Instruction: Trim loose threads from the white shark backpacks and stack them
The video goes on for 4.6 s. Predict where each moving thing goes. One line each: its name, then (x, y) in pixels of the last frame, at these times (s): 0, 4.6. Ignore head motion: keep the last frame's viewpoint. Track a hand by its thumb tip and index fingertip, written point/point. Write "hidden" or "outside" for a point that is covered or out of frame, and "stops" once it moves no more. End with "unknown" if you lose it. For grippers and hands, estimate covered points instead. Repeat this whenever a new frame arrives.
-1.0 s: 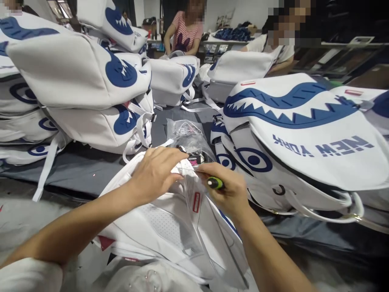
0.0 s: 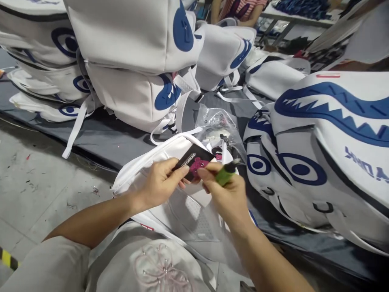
white shark backpack: (334, 150) (374, 144)
green thread trimmer pen: (226, 174) (331, 180)
left hand: (191, 168)/(187, 179) (215, 131)/(214, 116)
right hand: (202, 166)/(201, 171) (344, 184)/(367, 166)

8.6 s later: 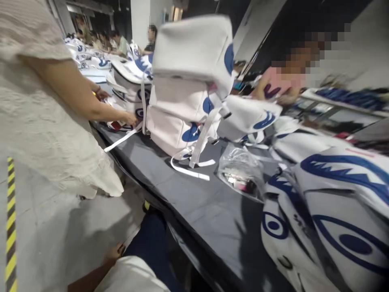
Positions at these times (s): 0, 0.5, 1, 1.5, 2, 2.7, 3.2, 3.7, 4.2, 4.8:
white shark backpack: hidden hidden (213, 251) (193, 239) (209, 240) (224, 269) (221, 239) (226, 224) (226, 224) (223, 222)
green thread trimmer pen: hidden hidden hidden (246, 267) (264, 290) outside outside outside outside outside

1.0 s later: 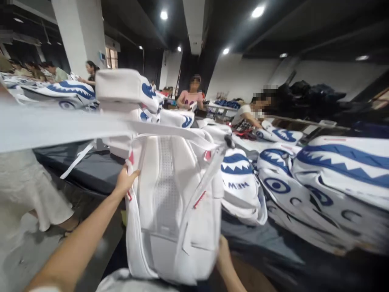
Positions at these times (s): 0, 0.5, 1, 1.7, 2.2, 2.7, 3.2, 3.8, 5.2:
white shark backpack: (173, 207) (164, 213) (171, 204) (180, 211) (176, 196) (176, 186) (176, 186) (175, 186) (203, 225)
green thread trimmer pen: hidden (194, 206) (208, 217) (218, 225) (219, 215) (235, 228) (227, 225) (225, 223) (219, 217)
left hand: (139, 170)/(132, 165) (141, 178)/(135, 172) (204, 201)/(200, 191) (206, 192)/(197, 185) (200, 208)/(200, 200) (202, 211)/(199, 208) (202, 209)/(200, 209) (200, 208)/(200, 209) (192, 212)/(186, 205)
right hand: (206, 223)/(206, 227) (201, 210)/(195, 206) (201, 210)/(207, 203) (212, 224)/(213, 215) (220, 218)/(219, 211) (221, 217)/(223, 217) (213, 210)/(208, 214) (212, 210)/(208, 214) (207, 208)/(201, 199)

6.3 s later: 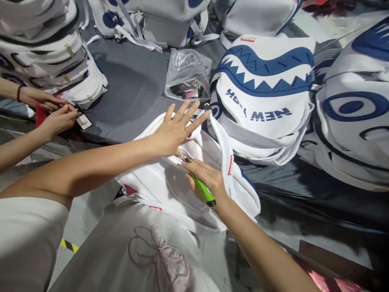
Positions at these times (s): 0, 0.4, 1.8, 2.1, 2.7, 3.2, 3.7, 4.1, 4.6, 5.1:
white shark backpack: (188, 174) (185, 173) (187, 164) (186, 166) (188, 168) (193, 176) (198, 177) (202, 173) (204, 181) (204, 182)
green thread trimmer pen: (201, 183) (215, 158) (202, 158) (200, 158) (195, 155) (189, 152) (189, 156) (185, 157) (173, 163) (175, 153)
left hand: (183, 151)/(206, 112) (184, 144)/(207, 116) (184, 140)/(205, 114) (186, 140)/(205, 115) (185, 143)/(204, 115) (170, 140)/(197, 117) (162, 141)/(187, 107) (160, 137)/(185, 110) (157, 136)/(180, 109) (155, 141)/(177, 110)
right hand: (189, 171)/(180, 166) (200, 149)/(214, 134) (197, 158)/(192, 153) (196, 157)/(191, 151) (191, 155)/(188, 151) (183, 153)/(182, 151) (184, 155)/(182, 149) (180, 157)/(176, 149) (168, 162)/(164, 160) (171, 152)/(168, 144)

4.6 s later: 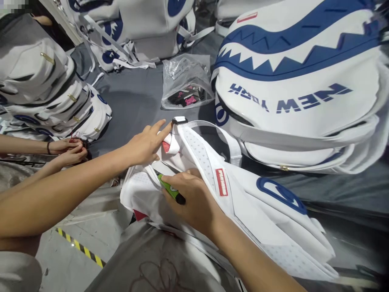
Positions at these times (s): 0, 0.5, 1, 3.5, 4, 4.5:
white shark backpack: (219, 207) (220, 209) (222, 204) (172, 154) (170, 159) (172, 160)
green thread trimmer pen: (171, 189) (174, 175) (166, 173) (205, 88) (210, 88) (215, 87)
left hand: (155, 156)/(173, 122) (153, 162)/(170, 124) (149, 154)/(172, 128) (164, 147)/(180, 134) (160, 152)/(179, 133) (158, 154)/(178, 133)
right hand: (164, 190)/(160, 187) (170, 175)/(164, 165) (164, 176)/(157, 168) (182, 98)/(185, 94) (187, 102)/(190, 95) (186, 98)/(189, 92)

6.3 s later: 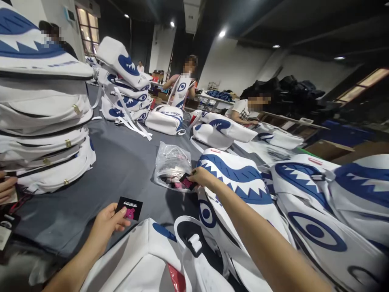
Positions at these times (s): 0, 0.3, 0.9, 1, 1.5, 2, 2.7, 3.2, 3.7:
white shark backpack: (161, 264) (161, 264) (161, 264) (161, 264) outside outside outside outside outside
black and pink card: (129, 209) (120, 165) outside outside outside outside outside hidden hidden
black and pink card: (187, 181) (183, 185) (175, 193) stops
left hand: (131, 209)/(124, 213) (121, 168)/(116, 171) outside/(153, 285) outside outside outside outside/(111, 262) outside/(108, 268) outside/(108, 268)

